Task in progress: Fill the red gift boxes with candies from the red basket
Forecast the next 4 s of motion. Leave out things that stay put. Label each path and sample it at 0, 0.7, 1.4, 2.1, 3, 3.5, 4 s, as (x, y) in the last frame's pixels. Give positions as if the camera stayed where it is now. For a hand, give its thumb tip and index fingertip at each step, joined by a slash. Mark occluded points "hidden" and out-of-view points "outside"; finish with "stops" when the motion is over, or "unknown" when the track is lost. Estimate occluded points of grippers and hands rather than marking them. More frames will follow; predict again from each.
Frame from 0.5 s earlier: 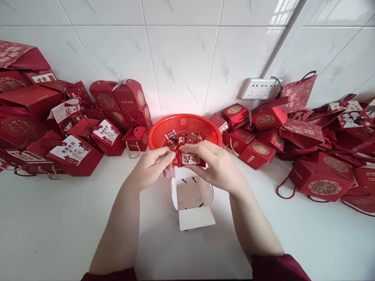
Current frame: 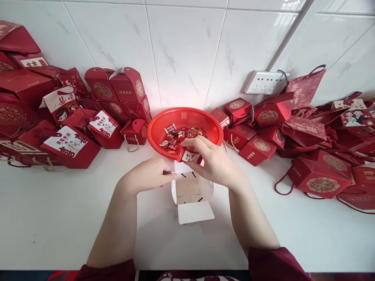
red candy with white label: (190, 157) (182, 195) stops
dark red patterned candy: hidden hidden hidden (170, 130) (191, 149) (191, 151) (195, 153)
left hand: (179, 177)/(159, 181) (173, 160)/(160, 168) (172, 158)/(166, 155) (172, 153)/(165, 149) (179, 145)/(179, 158) (183, 146)/(183, 149) (184, 152)/(182, 156)
right hand: (192, 159)/(182, 148) (201, 157)/(199, 155) (173, 146)/(165, 138) (167, 129)/(166, 131) (203, 139)/(199, 152) (202, 139)/(205, 150) (201, 140)/(206, 150)

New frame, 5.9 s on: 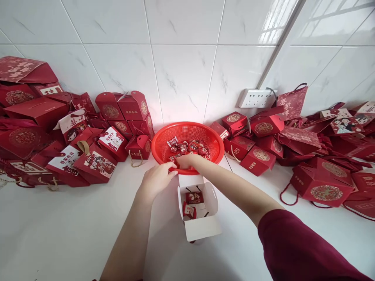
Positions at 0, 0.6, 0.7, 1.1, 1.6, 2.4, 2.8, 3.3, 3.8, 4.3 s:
red candy with round picture: hidden (187, 160) (192, 163) (191, 164) (192, 173) (194, 168) (197, 174) (208, 158) (207, 196) (198, 204)
left hand: (175, 171)/(177, 170) (179, 165)/(178, 170) (184, 162)/(183, 170) (192, 169)/(188, 172) (191, 167)/(189, 171) (196, 175)/(193, 163) (192, 176)/(192, 164) (185, 180)/(183, 182) (183, 185)/(187, 181) (185, 183)/(187, 186)
right hand: (179, 172)/(177, 171) (186, 163)/(183, 152) (193, 170)/(190, 157) (196, 171)/(193, 164) (200, 182)/(194, 166) (202, 175)/(197, 165) (206, 169)/(201, 172) (215, 156)/(210, 156) (212, 182)/(204, 187) (203, 186)/(196, 192)

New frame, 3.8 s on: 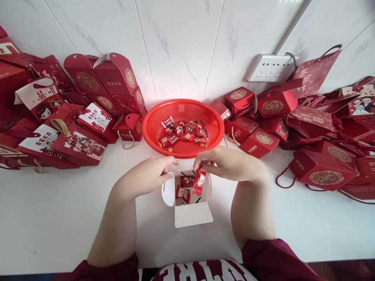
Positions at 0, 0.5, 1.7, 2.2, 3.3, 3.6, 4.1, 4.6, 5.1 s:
red gift box with white printed panel: (189, 195) (187, 197) (196, 199) (196, 203) (193, 202) (186, 198) (132, 186) (118, 116) (120, 113)
red candy with round picture: (200, 182) (190, 190) (199, 203) (199, 203) hidden hidden hidden hidden hidden
left hand: (174, 173)/(179, 168) (175, 170)/(178, 173) (182, 183)/(176, 192) (181, 212)/(176, 193) (186, 211)/(192, 201) (190, 217)/(186, 197) (133, 189)/(122, 177) (124, 115)/(117, 106) (126, 113)/(115, 104)
right hand: (206, 170)/(197, 175) (195, 174)/(187, 180) (217, 182)/(210, 161) (216, 184)/(207, 179) (202, 191)/(192, 183) (196, 190)/(199, 192) (188, 195)/(185, 193) (182, 197)/(178, 197) (180, 201)/(175, 202)

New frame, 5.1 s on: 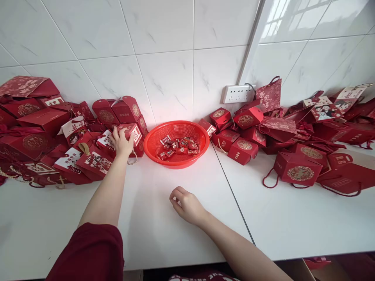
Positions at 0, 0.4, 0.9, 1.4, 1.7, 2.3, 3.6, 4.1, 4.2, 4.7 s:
red gift box with gold emblem: (220, 118) (220, 118) (220, 118) (220, 118) (218, 117) (227, 106) (185, 195) stops
left hand: (134, 135)/(126, 129) (153, 151)/(141, 137) (186, 191)/(189, 178) (184, 189)/(187, 178) (183, 189)/(186, 179) (183, 187)/(187, 178) (179, 194)/(189, 189) (179, 200)/(176, 193) (172, 192)/(170, 191) (177, 191)/(180, 182)
right hand: (175, 201)/(171, 202) (179, 194)/(175, 192) (216, 157)/(217, 153) (213, 127)/(214, 122) (217, 122)/(217, 117) (231, 125)/(233, 124) (199, 182)/(199, 180) (195, 189)/(205, 192) (199, 188)/(207, 190) (197, 184)/(203, 193)

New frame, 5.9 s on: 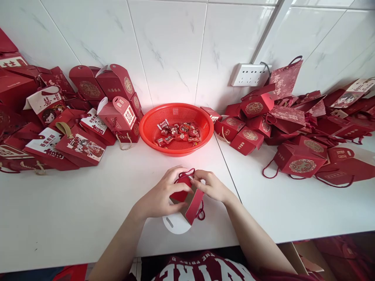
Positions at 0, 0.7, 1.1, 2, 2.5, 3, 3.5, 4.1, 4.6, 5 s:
red gift box with gold emblem: (184, 201) (188, 189) (179, 175) (189, 183) (191, 173) (190, 177) (190, 176) (189, 175) (189, 179) (188, 182)
left hand: (185, 203)/(193, 193) (177, 184)/(177, 181) (162, 172)/(162, 169) (168, 167)/(164, 176) (139, 157)/(145, 169) (172, 182)/(168, 183) (184, 191)/(180, 168) (178, 186)/(171, 174) (178, 192)/(176, 167) (178, 197)/(176, 170)
right hand: (192, 181)/(200, 186) (206, 182)/(204, 185) (200, 174)/(203, 175) (204, 164)/(201, 170) (211, 160)/(210, 161) (204, 172)/(202, 175) (206, 173)/(199, 163) (205, 165)/(208, 171) (202, 164)/(204, 171) (189, 136)/(189, 139)

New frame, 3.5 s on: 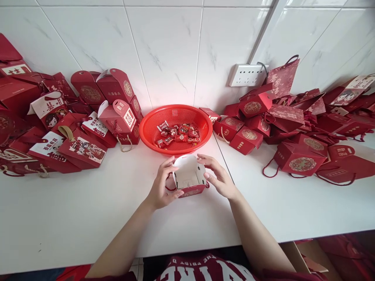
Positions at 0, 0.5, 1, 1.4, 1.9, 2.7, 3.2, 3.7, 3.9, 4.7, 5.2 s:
red gift box with gold emblem: (189, 176) (188, 176) (188, 179) (188, 182) (188, 182) (188, 180) (190, 177) (190, 176) (192, 184) (185, 173) (176, 176)
red and yellow candy: hidden hidden hidden hidden hidden (195, 147) (203, 162) (194, 171) (191, 181) hidden hidden
red candy with white and gold print: hidden hidden hidden hidden hidden (201, 146) (219, 163) (215, 168) (214, 169) (181, 176) (181, 176)
left hand: (183, 191)/(179, 169) (178, 187)/(170, 174) (177, 192)/(175, 168) (177, 197)/(175, 171) (177, 199)/(175, 171) (177, 195)/(176, 170) (179, 188)/(177, 166) (180, 191)/(178, 168) (182, 200)/(179, 172) (176, 190)/(171, 164) (157, 184)/(159, 161)
right hand: (204, 173)/(197, 163) (204, 165)/(207, 171) (201, 164)/(203, 171) (188, 137)/(188, 140) (185, 140)/(186, 138) (199, 146)/(194, 138) (208, 165)/(205, 159) (204, 166)/(202, 167) (216, 158)/(204, 163) (204, 169)/(198, 164) (213, 160)/(209, 154)

